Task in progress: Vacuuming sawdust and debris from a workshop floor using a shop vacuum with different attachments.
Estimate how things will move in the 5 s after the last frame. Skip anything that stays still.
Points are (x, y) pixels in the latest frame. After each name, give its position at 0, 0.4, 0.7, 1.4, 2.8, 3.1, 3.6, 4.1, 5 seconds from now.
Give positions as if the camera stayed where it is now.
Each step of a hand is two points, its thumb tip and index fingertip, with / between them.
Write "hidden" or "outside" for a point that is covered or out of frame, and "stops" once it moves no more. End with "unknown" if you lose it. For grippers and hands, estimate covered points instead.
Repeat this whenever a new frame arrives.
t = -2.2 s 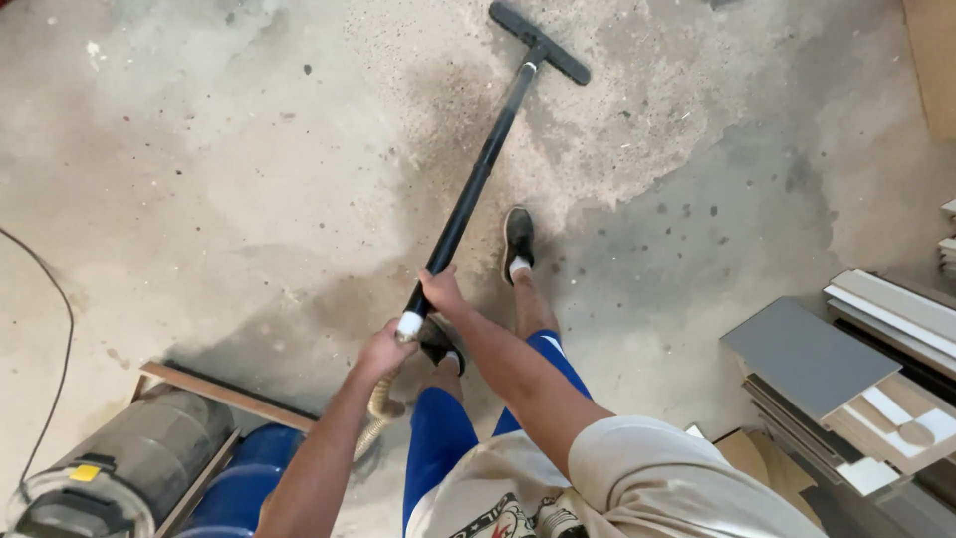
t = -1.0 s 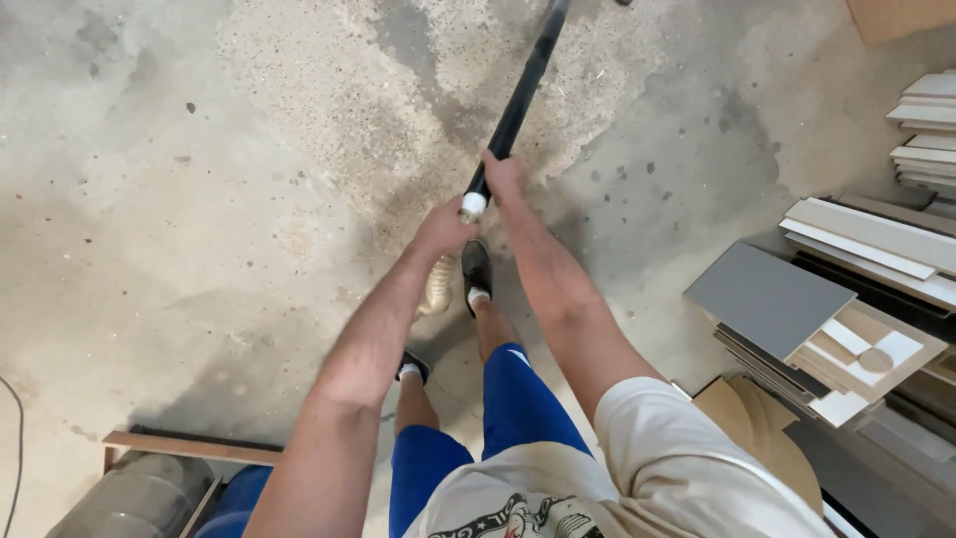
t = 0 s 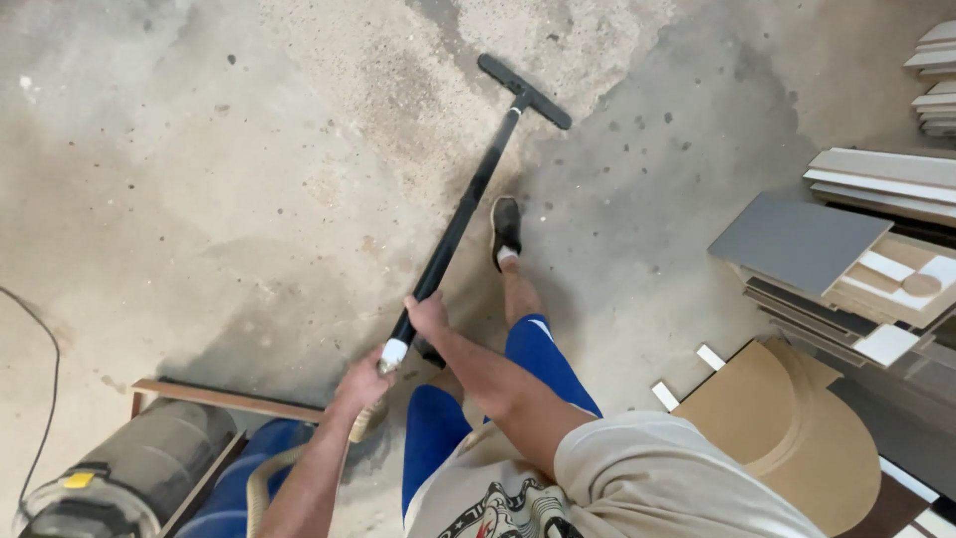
black vacuum tube with floor nozzle: (506, 130) (422, 229) (479, 170) (644, 56) (481, 315) (589, 234) (709, 185) (686, 271) (579, 351)
black vacuum wand tube: (439, 262) (370, 389) (419, 304) (593, 139) (419, 462) (519, 332) (676, 231) (599, 342) (505, 458)
beige ribbed vacuum hose: (276, 466) (281, 483) (283, 486) (373, 325) (299, 496) (319, 489) (447, 357) (383, 424) (360, 515)
left hand: (398, 374)/(388, 348) (333, 530)/(325, 490) (380, 428)/(368, 393) (556, 237)/(543, 220) outside (484, 433)/(473, 405) (652, 312)/(637, 292) (550, 427)/(540, 398) outside
right hand: (403, 297)/(432, 297) (343, 429)/(364, 430) (385, 343)/(411, 344) (552, 170)/(563, 187) (391, 495)/(408, 497) (490, 354)/(498, 363) (649, 245)/(654, 255) (561, 359)/(561, 369) (467, 484)/(480, 484)

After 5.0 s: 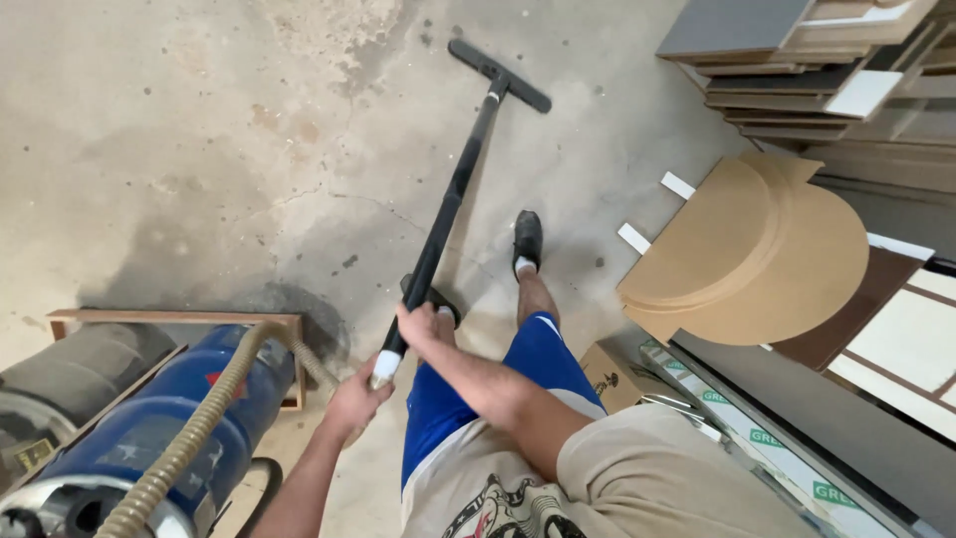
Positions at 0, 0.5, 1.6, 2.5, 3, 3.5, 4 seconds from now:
black vacuum tube with floor nozzle: (485, 115) outside (574, 167) (644, 172) (463, 246) (364, 203) (342, 132)
black vacuum wand tube: (429, 262) (610, 66) (486, 284) (564, 251) (406, 412) (394, 334) (451, 233)
beige ribbed vacuum hose: (261, 332) (328, 256) (255, 376) (287, 337) (277, 335) (260, 435) (290, 335)
left hand: (398, 383)/(387, 352) (595, 157)/(575, 143) (442, 388)/(430, 355) (525, 336)/(513, 307) outside/(375, 506) (422, 430)/(401, 415) (524, 293)/(515, 297)
right hand: (395, 300)/(418, 308) (580, 93)/(591, 101) (445, 311)/(465, 316) (527, 263)/(539, 271) (379, 442)/(403, 433) (386, 373)/(405, 351) (476, 293)/(492, 282)

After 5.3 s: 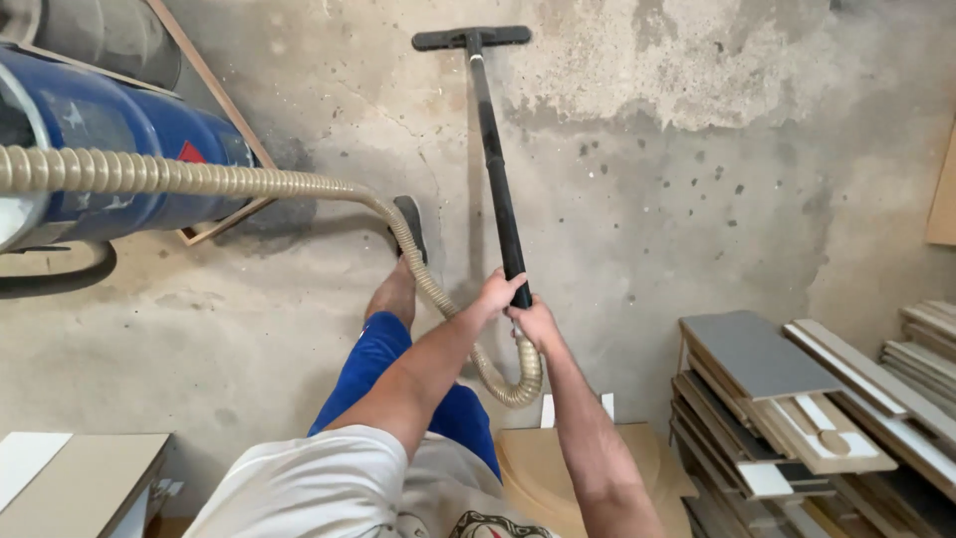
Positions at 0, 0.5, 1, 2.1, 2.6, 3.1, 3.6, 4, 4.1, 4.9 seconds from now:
black vacuum tube with floor nozzle: (482, 90) outside outside outside (396, 16) outside outside outside outside (308, 13)
black vacuum wand tube: (508, 236) outside outside outside (471, 181) (422, 101) outside outside outside (439, 87)
beige ribbed vacuum hose: (321, 187) (244, 94) outside (242, 71) (349, 213) (293, 195) outside outside outside (328, 162)
left hand: (527, 271)/(511, 272) (498, 44)/(504, 89) outside (460, 33)/(454, 82) (515, 250)/(513, 284) (470, 172)/(465, 207) outside outside outside (595, 157)/(575, 178)
right hand: (504, 308)/(516, 302) (475, 49)/(489, 55) outside (427, 43)/(452, 44) (480, 247)/(507, 234) (429, 163)/(458, 159) outside outside outside (493, 143)/(495, 124)

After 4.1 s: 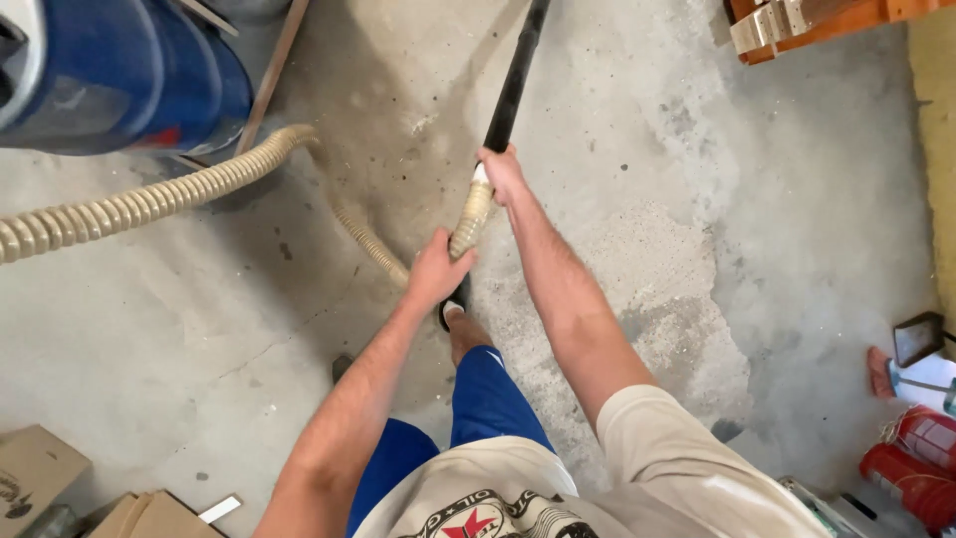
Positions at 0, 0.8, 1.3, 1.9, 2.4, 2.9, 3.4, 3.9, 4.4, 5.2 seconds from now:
black vacuum tube with floor nozzle: (536, 15) (308, 264) (343, 414) (341, 457) (310, 303) (303, 308) (326, 444) (391, 456) (304, 408) (348, 473)
black vacuum wand tube: (508, 102) (342, 374) (367, 499) outside (331, 386) (332, 387) outside outside (355, 491) outside
beige ribbed vacuum hose: (296, 136) (206, 332) (287, 436) (264, 487) (251, 379) (208, 388) (326, 467) (281, 489) (293, 454) (329, 500)
left hand: (477, 253)/(455, 244) outside/(346, 520) outside outside (344, 505)/(335, 476) (358, 516)/(351, 485) outside outside outside outside
right hand: (473, 153)/(490, 150) (338, 427)/(362, 402) outside/(376, 518) outside (326, 422)/(348, 396) (328, 423)/(351, 399) outside outside outside/(378, 509) outside

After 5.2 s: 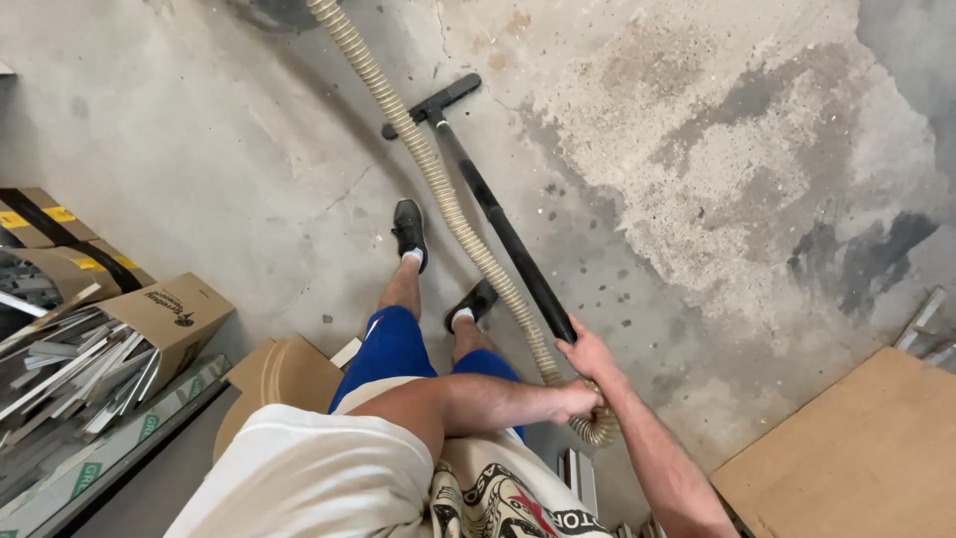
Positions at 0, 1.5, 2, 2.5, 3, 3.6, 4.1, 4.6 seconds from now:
black vacuum tube with floor nozzle: (456, 148) (448, 157) (424, 68) outside outside (353, 17) outside outside
black vacuum wand tube: (533, 279) (531, 293) (469, 214) (432, 37) (414, 116) (469, 250) (508, 283) (567, 237)
beige ribbed vacuum hose: (441, 187) (441, 195) (385, 136) (311, 31) (321, 26) (339, 92) (383, 99) (387, 152)
left hand: (614, 406)/(608, 398) (612, 424)/(615, 417) (514, 327)/(508, 313) (447, 151)/(431, 132) (427, 145)/(424, 165) (429, 119)/(399, 134) (487, 94)/(478, 92) outside
right hand: (551, 339)/(569, 315) (556, 354)/(569, 326) (470, 262)/(490, 247) (423, 100)/(448, 93) (408, 176)/(435, 181) (484, 343)/(508, 329) (516, 415)/(532, 400) (595, 389)/(618, 363)

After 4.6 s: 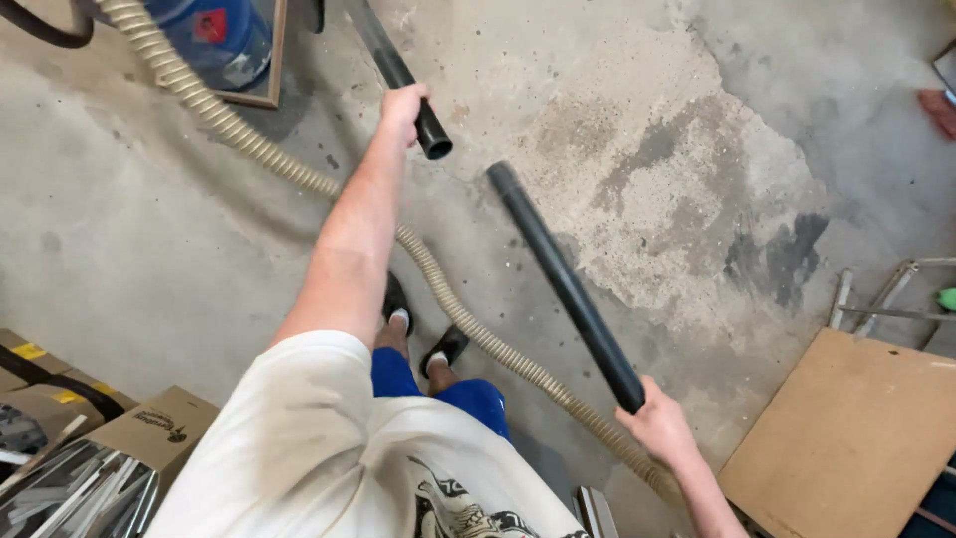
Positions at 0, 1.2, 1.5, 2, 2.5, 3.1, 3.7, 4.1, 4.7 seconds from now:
black vacuum tube with floor nozzle: (373, 37) (374, 122) (345, 121) (309, 123) (286, 89) (270, 73) (299, 73) (303, 5) outside
black vacuum wand tube: (566, 287) (574, 168) (558, 158) (499, 121) (440, 110) (391, 106) (394, 100) outside outside
beige ribbed vacuum hose: (411, 242) (378, 160) (410, 131) (375, 111) (334, 102) (303, 120) (278, 119) (272, 25) outside
left hand: (430, 95)/(424, 95) (250, 239)/(253, 209) (229, 245)/(225, 214) (205, 241)/(207, 210) (261, 190)/(241, 181) (299, 146)/(269, 161) (322, 135)/(299, 152) (326, 89)/(311, 97) outside
right hand: (616, 406)/(628, 381) (635, 274)/(655, 247) (629, 264)/(649, 231) (573, 219)/(591, 188) (485, 160)/(487, 136) (411, 128)/(418, 125) (404, 127)/(415, 129) (465, 70)/(477, 60) outside

